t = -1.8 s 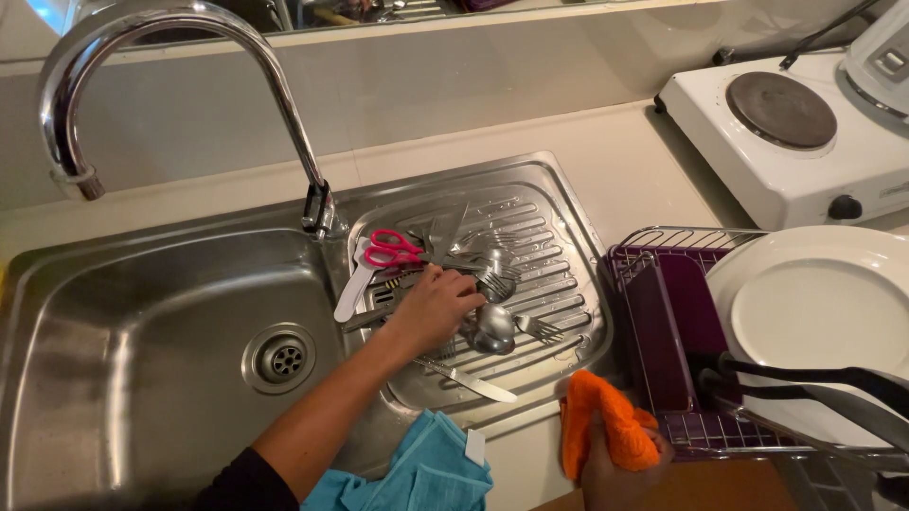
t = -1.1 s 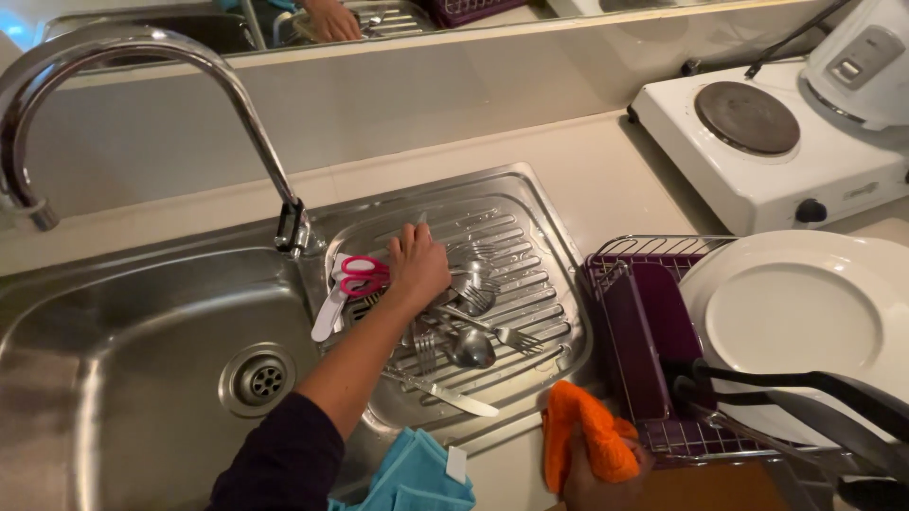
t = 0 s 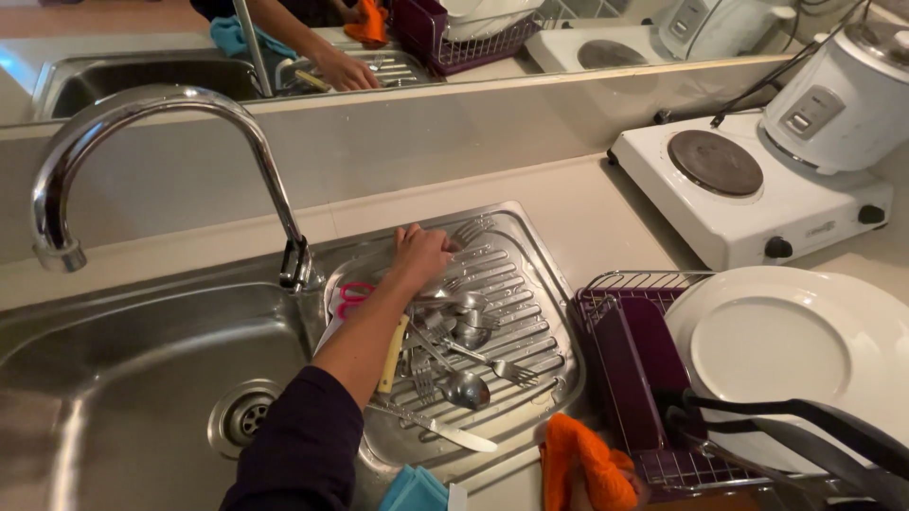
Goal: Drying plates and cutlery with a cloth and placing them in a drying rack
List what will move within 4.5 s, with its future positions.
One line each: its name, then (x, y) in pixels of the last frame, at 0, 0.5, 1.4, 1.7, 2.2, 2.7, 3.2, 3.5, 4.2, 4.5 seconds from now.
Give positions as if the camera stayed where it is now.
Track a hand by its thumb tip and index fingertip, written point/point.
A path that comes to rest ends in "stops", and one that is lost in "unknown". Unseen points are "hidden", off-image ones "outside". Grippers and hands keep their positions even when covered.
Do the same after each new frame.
orange cloth: (585, 463) (588, 459) (541, 275) (459, 411) (434, 412) (516, 445) (550, 470) (543, 481) (552, 472) (550, 466)
large steel fork: (443, 247) (453, 226) (450, 402) (429, 413) (426, 341) (477, 425) (679, 316) (688, 338) (703, 333) (676, 294)
left hand: (450, 254)/(449, 256) (461, 205)/(471, 216) (404, 466)/(436, 487) (375, 493)/outside (395, 451)/(406, 489) (468, 500)/(474, 488) (686, 341)/(681, 338) (696, 354)/(679, 360) (675, 351)/(679, 343) (664, 304)/(673, 309)
right hand: (558, 436)/(582, 438) (565, 446)/(595, 441) (548, 264)/(576, 264) (496, 367)/(470, 349) (425, 398)/(445, 375) (496, 432)/(510, 419) (530, 469)/(565, 464) (514, 468)/(556, 471) (530, 464)/(561, 462) (533, 470)/(564, 461)

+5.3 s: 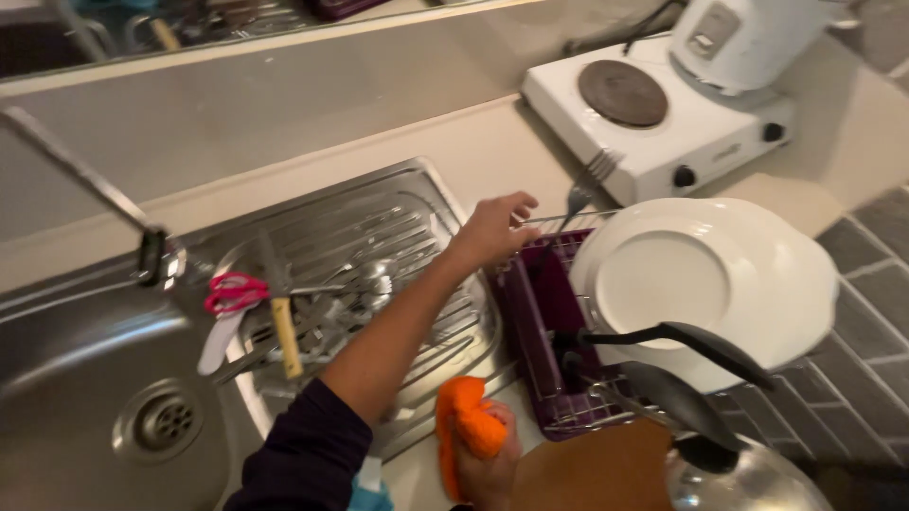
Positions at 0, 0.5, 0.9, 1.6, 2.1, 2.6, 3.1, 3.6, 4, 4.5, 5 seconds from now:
orange cloth: (469, 423) (462, 425) (492, 354) (374, 348) (383, 390) (486, 413) (477, 407) (477, 413) (487, 410) (489, 409) (486, 401)
steel fork: hidden (394, 334) (448, 325) (338, 380) (374, 422) (509, 233) (567, 221) (560, 223) (562, 232) (562, 232) hidden
steel fork: (336, 291) (336, 291) (336, 291) (336, 291) (336, 291) (336, 291) (336, 291) (336, 291) (345, 289) (355, 286) (381, 265)
left hand: (533, 232)/(532, 211) (380, 334)/(383, 331) (447, 334)/(445, 341) (336, 371)/(346, 355) (372, 365)/(364, 347) (521, 190)/(510, 186) (585, 217)/(574, 219) (570, 225)/(574, 207) (401, 224)/(405, 233) (371, 296)/(366, 289) (398, 277)/(388, 267)
right hand: (451, 427)/(482, 414) (452, 429)/(482, 411) (458, 367)/(525, 342) (384, 323)/(396, 296) (357, 392)/(363, 349) (464, 420)/(485, 398) (459, 421)/(478, 397) (460, 420)/(481, 399) (470, 414)/(496, 390) (474, 408)/(502, 386) (470, 402)/(492, 379)

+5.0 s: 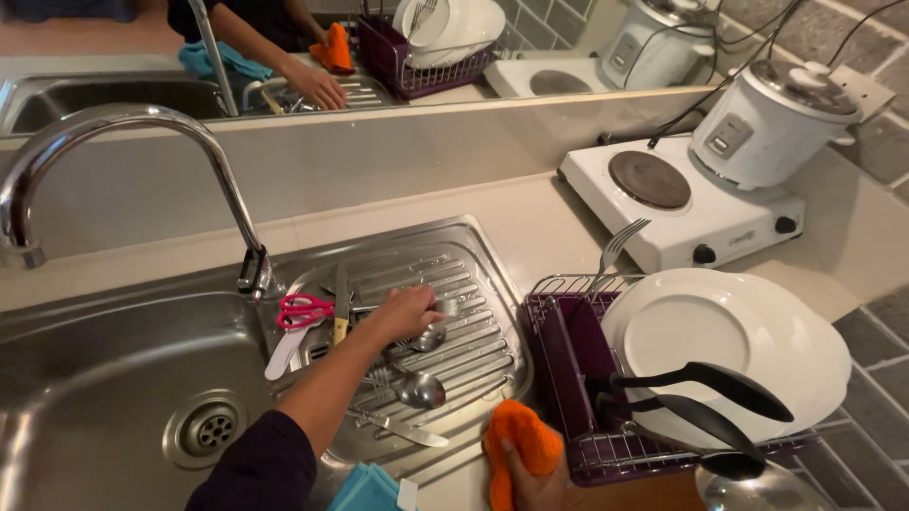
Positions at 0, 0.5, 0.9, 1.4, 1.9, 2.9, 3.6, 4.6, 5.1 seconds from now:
orange cloth: (518, 441) (527, 365) (445, 408) (405, 435) (460, 461) (493, 448) (503, 449) (501, 457) (524, 417)
steel fork: (423, 308) (487, 361) (408, 436) (388, 473) (378, 436) (587, 276) (572, 292) (590, 292) (590, 292)
steel fork: (381, 328) (381, 328) (381, 328) (381, 328) (381, 328) (381, 328) (381, 328) (379, 328) (426, 309)
left hand: (444, 318)/(434, 308) (499, 355)/(503, 354) (406, 441)/(416, 453) (386, 476)/(402, 474) (384, 432)/(393, 434) (599, 279)/(590, 281) (585, 323)/(564, 300) (382, 323)/(393, 324) (447, 315)/(462, 294)
right hand: (504, 440)/(525, 422) (498, 382)/(549, 347) (428, 397)/(441, 386) (403, 444)/(434, 413) (454, 442)/(467, 419) (480, 459)/(500, 451) (488, 464)/(508, 451) (490, 460)/(513, 449) (506, 406)/(528, 405)

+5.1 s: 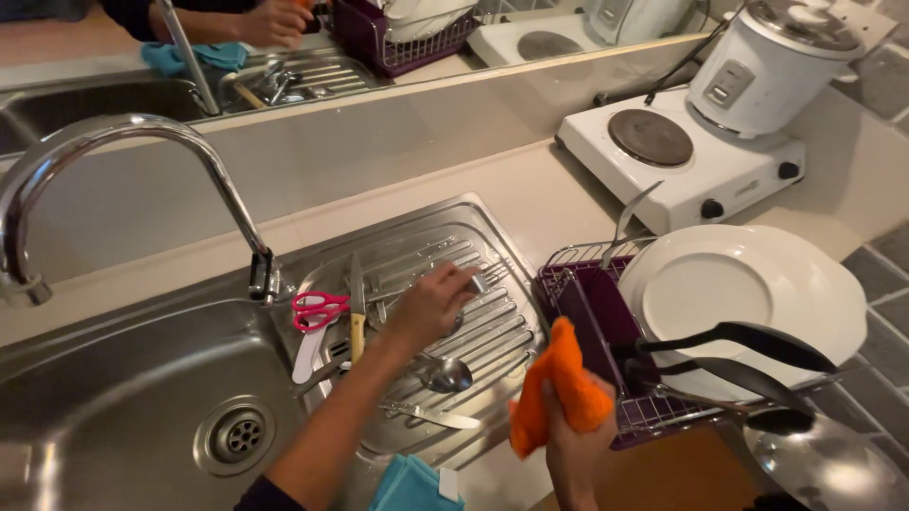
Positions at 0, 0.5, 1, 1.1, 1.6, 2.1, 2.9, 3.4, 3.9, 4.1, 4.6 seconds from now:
orange cloth: (560, 387) (519, 371) (566, 373) (487, 385) (500, 403) (541, 411) (548, 409) (539, 421) (550, 415) stops
steel fork: (447, 291) (481, 410) (456, 387) (467, 421) (466, 376) (567, 255) (596, 247) (605, 258) (595, 249) stops
left hand: (468, 294)/(480, 271) (486, 411)/(493, 413) (469, 412)/(466, 422) (490, 432)/(484, 429) (464, 381)/(469, 371) (565, 260)/(553, 258) (596, 268)/(581, 255) (597, 282)/(597, 263) (594, 272)/(575, 240) (520, 248)/(512, 234) (397, 301)/(390, 289)
right hand: (541, 378)/(561, 375) (508, 354)/(526, 338) (546, 369)/(582, 351) (495, 389)/(516, 361) (502, 392)/(516, 362) (536, 424)/(547, 405) (547, 421)/(555, 407) (544, 432)/(546, 419) (539, 422)/(558, 409) (535, 427)/(559, 411) (546, 421)/(567, 403)

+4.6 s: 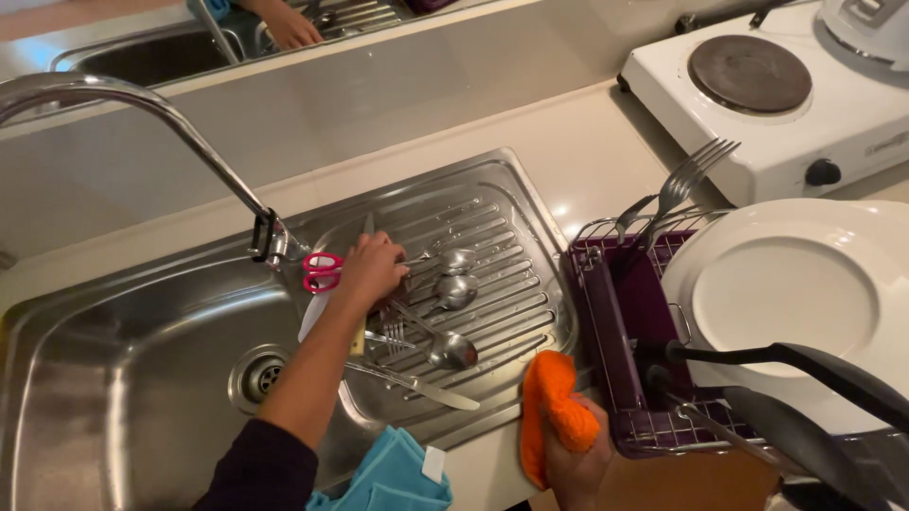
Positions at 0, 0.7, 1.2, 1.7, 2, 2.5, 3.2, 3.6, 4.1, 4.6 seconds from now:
orange cloth: (554, 409) (559, 408) (554, 410) (425, 381) (417, 382) (491, 334) (400, 456) (484, 475) (544, 424) (546, 425)
steel fork: (391, 318) (378, 321) (405, 310) (404, 338) (392, 380) (367, 427) (377, 460) (494, 385) (666, 233) (630, 231)
knife with yellow handle: (361, 305) (367, 276) (356, 281) stops
left hand: (405, 268)/(400, 254) (358, 322)/(393, 309) (415, 304)/(440, 295) (410, 331)/(419, 326) (336, 414)/(361, 417) (331, 472)/outside (385, 402)/(381, 390) (511, 320)/(509, 329) (675, 228)/(682, 215) (641, 233)/(639, 224)
right hand: (547, 414)/(575, 398) (548, 403)/(576, 396) (543, 402)/(574, 396) (381, 385)/(440, 336) (397, 369)/(427, 351) (469, 322)/(495, 297) (368, 467)/(395, 413) (459, 497)/(470, 447) (524, 431)/(542, 408) (526, 433)/(544, 410)

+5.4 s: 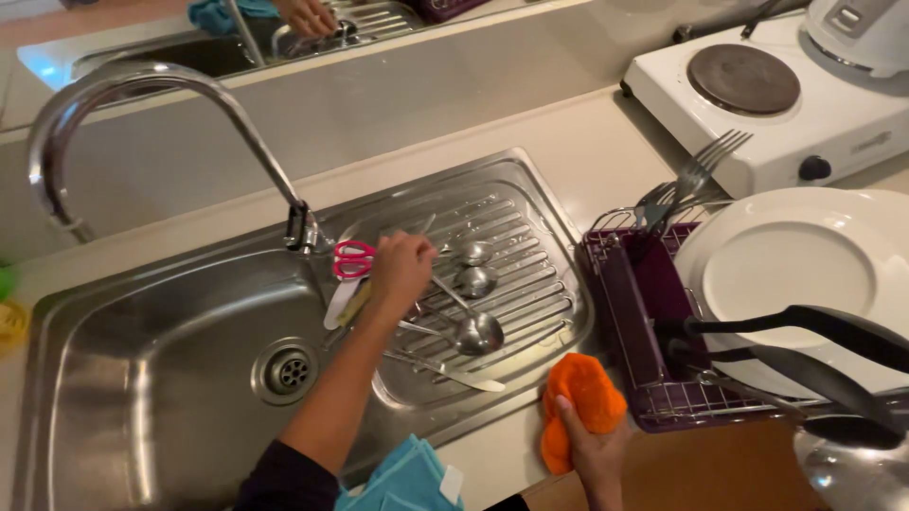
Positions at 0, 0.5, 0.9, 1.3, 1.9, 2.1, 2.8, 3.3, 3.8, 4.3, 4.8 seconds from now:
orange cloth: (579, 403) (583, 405) (584, 403) (588, 344) (517, 307) (518, 309) (517, 320) (578, 378) (514, 423) (545, 412) (575, 400)
steel fork: (406, 280) (408, 268) (420, 204) (469, 223) (491, 298) (488, 308) (482, 332) (494, 251) (641, 233) (645, 231) (657, 220)
pink-handled scissors: (355, 261) (349, 263) (405, 230) stops
knife with yellow handle: (372, 285) (389, 269) stops
white plastic scraper: (341, 299) (342, 277) (343, 258) (345, 278) stops
long metal tongs: (347, 328) (389, 287) (391, 287) (383, 294) (368, 306) stops
left hand: (435, 250)/(429, 257) (400, 232)/(390, 224) (416, 172)/(412, 166) (466, 199)/(465, 192) (452, 343)/(461, 386) (448, 351)/(448, 396) (463, 378)/(452, 397) (524, 291)/(527, 286) (664, 268)/(663, 243) (653, 265)/(653, 250) (523, 297)/(520, 292)
right hand: (561, 399)/(586, 385) (565, 397)/(591, 391) (565, 394)/(590, 386) (559, 335)/(599, 323) (488, 293)/(513, 265) (499, 296)/(516, 282) (497, 309)/(507, 286) (556, 375)/(586, 364) (523, 414)/(516, 402) (565, 402)/(553, 394) (556, 398)/(572, 365)

